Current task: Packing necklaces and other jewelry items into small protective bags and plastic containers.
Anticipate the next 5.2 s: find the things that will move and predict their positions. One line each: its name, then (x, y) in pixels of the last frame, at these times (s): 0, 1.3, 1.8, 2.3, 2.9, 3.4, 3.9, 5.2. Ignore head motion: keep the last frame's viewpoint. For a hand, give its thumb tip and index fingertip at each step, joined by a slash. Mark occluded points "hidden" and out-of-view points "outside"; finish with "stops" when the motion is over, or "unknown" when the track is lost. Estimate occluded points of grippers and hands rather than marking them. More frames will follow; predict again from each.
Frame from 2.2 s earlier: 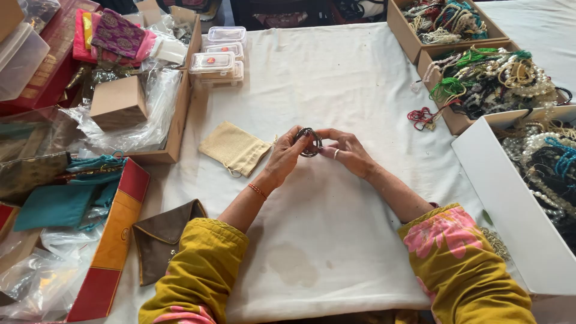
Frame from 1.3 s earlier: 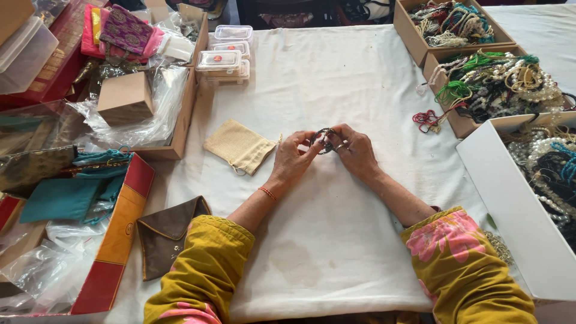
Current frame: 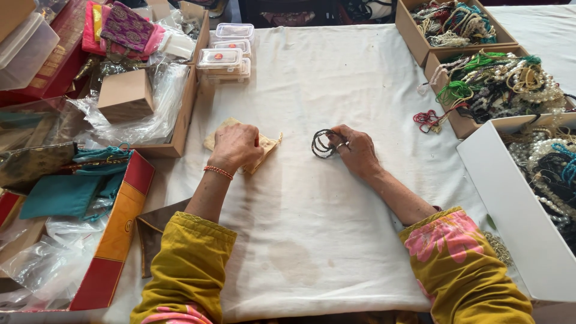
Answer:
beige drawstring pouch: (241, 144) (289, 133) (290, 133) (284, 134) (284, 143) (284, 142) (315, 132) (328, 135)
left hand: (256, 151)/(255, 149) (310, 140)/(307, 139) (318, 146)/(313, 146) (309, 144)/(309, 134) (312, 150)/(313, 132) (312, 150)/(319, 133) (327, 153)/(321, 140) (319, 149)/(319, 138)
right hand: (331, 136)/(330, 133) (328, 137)/(328, 131) (324, 142)/(326, 137) (329, 152)/(318, 132) (328, 146)/(327, 130) (329, 154)/(320, 132) (343, 136)/(343, 127) (337, 131)/(346, 126)

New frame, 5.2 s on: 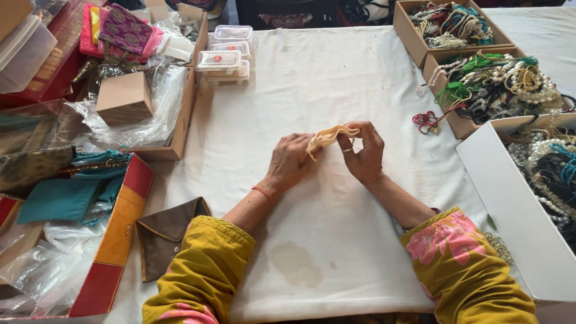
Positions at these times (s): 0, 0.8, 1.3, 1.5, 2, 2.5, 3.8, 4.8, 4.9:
beige drawstring pouch: (329, 137) (315, 149) (320, 137) (320, 136) (322, 143) (320, 145) (318, 139) (260, 112) (251, 112)
left hand: (320, 150)/(319, 140) (307, 156)/(316, 141) (309, 134)/(315, 129) (312, 142)/(309, 143) (313, 158)/(317, 144) (314, 143)/(308, 136) (304, 136)/(305, 136) (254, 108)/(251, 111) (246, 107)/(244, 112)
right hand: (338, 133)/(347, 128) (341, 133)/(341, 127) (331, 141)/(335, 125) (336, 133)/(336, 139) (333, 152)/(331, 141) (335, 143)/(335, 135) (329, 144)/(332, 137) (333, 137)/(333, 134) (333, 138)/(332, 135)

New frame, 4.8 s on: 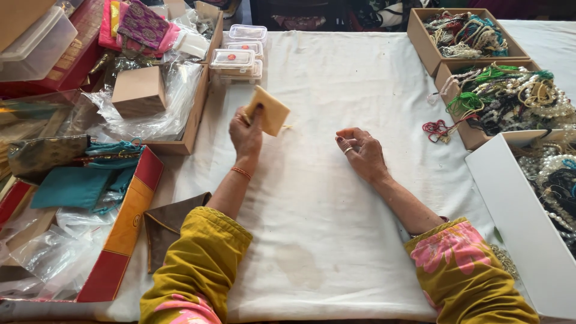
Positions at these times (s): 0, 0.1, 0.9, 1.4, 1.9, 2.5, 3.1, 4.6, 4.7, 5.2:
beige drawstring pouch: (267, 111) (258, 110) (284, 149) (286, 151) (281, 153) (316, 145) (310, 140) (244, 136) (245, 135) (248, 135)
left hand: (261, 106)/(258, 109) (253, 105)/(251, 110) (288, 133)/(281, 114) (294, 136)/(290, 122) (284, 144)/(280, 133) (315, 141)/(305, 111) (303, 131)/(304, 130) (239, 133)/(232, 122) (239, 131)/(234, 111) (259, 132)/(253, 112)
right hand: (339, 139)/(339, 136) (339, 140)/(338, 136) (385, 121)/(419, 106) (327, 157)/(329, 143) (330, 154)/(330, 141) (328, 152)/(329, 144) (344, 133)/(340, 129) (333, 143)/(330, 136) (334, 142)/(330, 136) (431, 111)/(428, 110)

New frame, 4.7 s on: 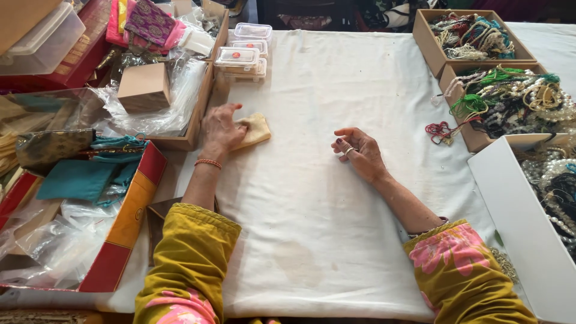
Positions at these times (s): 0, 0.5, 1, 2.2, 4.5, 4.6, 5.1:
clear hinged plastic container: hidden hidden hidden hidden (63, 146) (183, 140) (312, 121)
left hand: (245, 127)/(241, 107) (264, 128)/(259, 108) (262, 129)/(257, 110) (293, 189)/(294, 164) (44, 181)/outside (163, 159)/(161, 109) (317, 131)/(318, 103)
right hand: (339, 140)/(336, 134) (438, 111)/(434, 110) (393, 104)/(357, 94) (328, 138)/(316, 149) (322, 150)/(316, 152) (323, 147)/(317, 151) (309, 160)/(321, 123)

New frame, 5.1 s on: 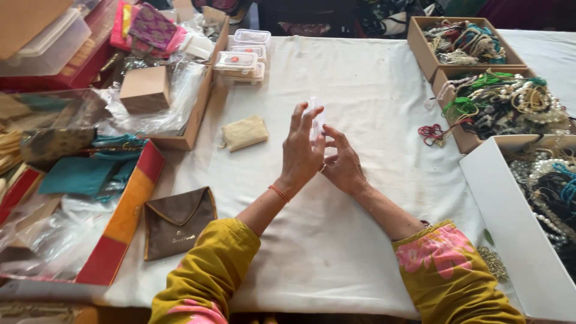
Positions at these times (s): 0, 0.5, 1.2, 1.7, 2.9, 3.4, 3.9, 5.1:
beige drawstring pouch: (244, 132) (244, 132) (254, 132) (265, 133) (324, 134) (333, 138) (327, 145) (326, 151)
clear hinged plastic container: (316, 124) (337, 135) (327, 150) (334, 144) (329, 151) stops
left hand: (320, 134)/(322, 106) (298, 126)/(295, 105) (253, 139)/(244, 126) (265, 132)/(263, 120) (324, 137)/(316, 119) (306, 130)/(313, 129) (314, 143)/(309, 125) (318, 144)/(314, 132)
right hand: (312, 162)/(325, 126) (366, 126)/(361, 120) (351, 131)/(343, 129) (358, 129)/(351, 125) (339, 142)/(346, 133) (350, 136)/(353, 123) (343, 144)/(342, 136) (338, 147)/(340, 141)

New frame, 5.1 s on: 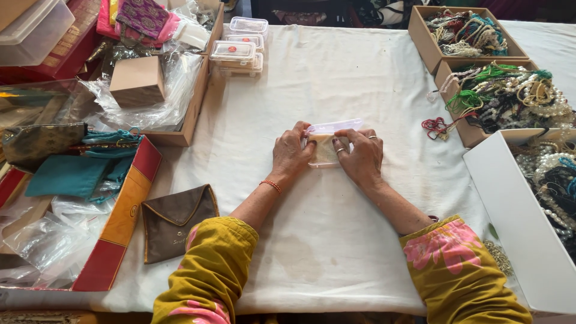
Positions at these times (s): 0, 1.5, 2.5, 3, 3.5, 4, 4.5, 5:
beige drawstring pouch: (324, 148) (311, 138) (316, 140) (315, 138) (319, 140) (320, 137) (323, 140) (326, 138)
clear hinged plastic container: (328, 145) (310, 136) (317, 137) (316, 137) (320, 138) (318, 133) (323, 136) (325, 136)
left hand: (314, 140)/(310, 128) (294, 133)/(295, 121) (313, 155)/(316, 130) (311, 154)/(316, 131) (314, 154)/(319, 131) (320, 143)/(316, 125) (321, 139)/(313, 123) (324, 145)/(315, 129)
right hand: (336, 143)/(337, 137) (352, 141)/(352, 119) (365, 124)/(366, 108) (348, 141)/(355, 117) (493, 74)/(499, 74) (357, 114)/(351, 103) (335, 136)/(346, 123) (413, 104)/(496, 82)

